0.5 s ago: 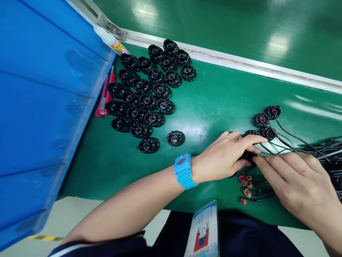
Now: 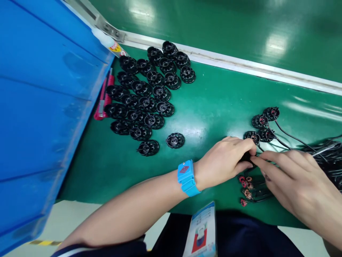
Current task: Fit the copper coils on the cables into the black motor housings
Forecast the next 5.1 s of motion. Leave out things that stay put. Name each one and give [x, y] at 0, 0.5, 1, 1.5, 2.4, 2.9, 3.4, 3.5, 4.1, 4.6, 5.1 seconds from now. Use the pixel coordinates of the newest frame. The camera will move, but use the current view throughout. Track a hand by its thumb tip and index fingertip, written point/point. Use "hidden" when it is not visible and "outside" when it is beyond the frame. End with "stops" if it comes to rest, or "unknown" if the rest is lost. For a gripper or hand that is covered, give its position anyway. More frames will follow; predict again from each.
black motor housing: [246, 158] [248, 158] [248, 157] [251, 158] [250, 158] [251, 158] [251, 144] stops
black cable with copper coil: [254, 161] [271, 162] [268, 157] [268, 158] [269, 158] [266, 159] [271, 155] stops
black cable with red copper coil: hidden hidden hidden hidden hidden hidden [263, 178] [263, 178] [266, 164] [260, 166] [260, 166]
thin dark screwdriver: [322, 150] [309, 170] [296, 170] [294, 173] [297, 173] [296, 171] [306, 159] [308, 157] [295, 173] [299, 173] [309, 184]
left hand: [249, 164]/[254, 159] [249, 162]/[253, 161] [248, 163]/[253, 151] [249, 162]/[253, 158] [245, 164]/[250, 157] [246, 164]/[252, 155] [252, 163]/[247, 145] [245, 183]/[245, 159] [258, 173]/[262, 165] [264, 177]/[262, 165] [264, 175]/[259, 164]
right hand: [273, 174]/[259, 161] [287, 178]/[313, 177] [282, 178]/[301, 190] [276, 181]/[294, 195] [274, 173]/[291, 188] [271, 172]/[287, 178] unknown

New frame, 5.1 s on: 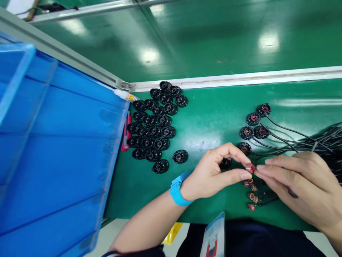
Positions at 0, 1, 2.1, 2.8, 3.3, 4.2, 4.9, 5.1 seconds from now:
black cable with red copper coil: [251, 168] [252, 170] [254, 176] [253, 175] [254, 170] [262, 169] [326, 152] [286, 169]
thin dark screwdriver: [299, 180] [295, 188] [309, 159] [299, 183] [289, 179] [296, 184] [318, 177] [326, 174]
left hand: [253, 177]/[247, 167] [256, 184]/[251, 177] [256, 185]/[257, 177] [255, 185]/[254, 175] [256, 186]/[254, 170] [252, 184]/[238, 151] [221, 168]/[229, 152] [222, 172]/[229, 154]
right hand: [264, 173]/[261, 170] [262, 173]/[261, 172] [268, 180]/[262, 177] [263, 177]/[261, 174] [257, 174]/[256, 158] [270, 169]/[267, 170] outside [289, 168]/[289, 167]

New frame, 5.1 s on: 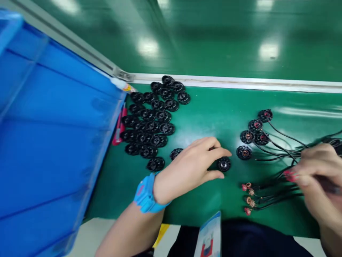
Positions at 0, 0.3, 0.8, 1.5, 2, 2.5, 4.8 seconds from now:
black motor housing: [224, 164] [228, 168] [225, 165] [242, 171] [242, 170] [241, 168] [239, 153]
black cable with red copper coil: [286, 176] [249, 170] [253, 167] [248, 171] [250, 170] [265, 173] [265, 160]
thin dark screwdriver: [325, 183] [307, 155] [313, 155] [306, 165] [308, 170] hidden hidden
left hand: [220, 175]/[228, 156] [233, 185]/[225, 160] [228, 187]/[230, 157] [243, 178]/[247, 165] [248, 178]/[247, 164] [246, 178]/[245, 165] [243, 181]/[243, 175]
right hand: [289, 175]/[289, 173] [253, 175]/[251, 171] [257, 170]/[258, 167] [257, 178]/[250, 173] [272, 191]/[255, 174] unknown

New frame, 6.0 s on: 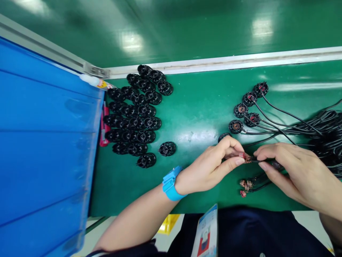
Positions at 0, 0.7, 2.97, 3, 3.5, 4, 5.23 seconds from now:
black motor housing: [167, 148] [167, 148] [220, 154] [220, 155] [232, 160] [240, 156] [243, 155]
black cable with red copper coil: [251, 158] [249, 163] [278, 165] [264, 161] [245, 156] [248, 154] [263, 157]
thin dark screwdriver: [277, 165] [279, 176] [317, 171] [297, 173] [276, 157] [310, 142] [292, 156]
left hand: [245, 160]/[243, 157] [251, 169]/[243, 165] [209, 156]/[214, 147] [210, 158]/[215, 146] [233, 165]/[236, 155] [243, 159]/[246, 149] [242, 160]/[247, 152]
right hand: [264, 167]/[259, 163] [252, 167]/[249, 156] [281, 165]/[280, 163] [272, 165]/[269, 163] [253, 159]/[249, 156] [258, 158]/[251, 159] [280, 171]/[295, 168]

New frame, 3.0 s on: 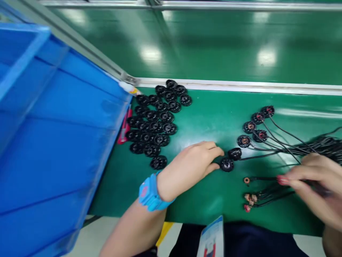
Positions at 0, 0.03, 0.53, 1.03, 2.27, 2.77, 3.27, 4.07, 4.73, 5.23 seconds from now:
black motor housing: [227, 165] [227, 165] [239, 171] [248, 168] [250, 168] stops
black cable with red copper coil: [283, 180] [269, 175] [252, 169] [254, 168] [268, 172] [268, 173] [267, 173] [263, 173] [269, 172] [272, 168]
thin dark screwdriver: [318, 188] [301, 188] [281, 173] [312, 161] [296, 173] [293, 181] [292, 176] [287, 177] [292, 184] [297, 172]
left hand: [217, 166]/[222, 157] [217, 168]/[223, 157] [239, 177]/[243, 167] [249, 172]/[252, 163] [248, 172]/[253, 165] [247, 171]/[253, 166] [247, 171]/[253, 166] [248, 169]/[251, 167] [248, 173]/[251, 165] [248, 173]/[250, 166]
right hand: [285, 180]/[285, 178] [277, 180]/[275, 177] [259, 172]/[255, 170] [264, 172]/[257, 172] [284, 186]/[299, 183] [282, 193]/[288, 193] [286, 185]/[293, 192] [275, 181]/[285, 195] [285, 192]/[289, 199] unknown

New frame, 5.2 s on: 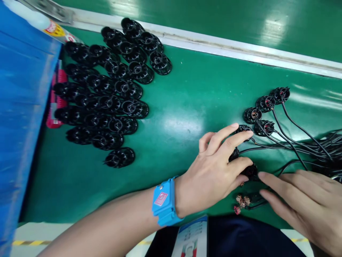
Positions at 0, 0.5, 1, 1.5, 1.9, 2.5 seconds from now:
black cable with red copper coil: [275, 172] [274, 171] [259, 176] [258, 174] [254, 174] [256, 176]
thin dark screwdriver: [311, 184] [318, 171] [316, 171] [281, 193] [288, 183] [285, 199]

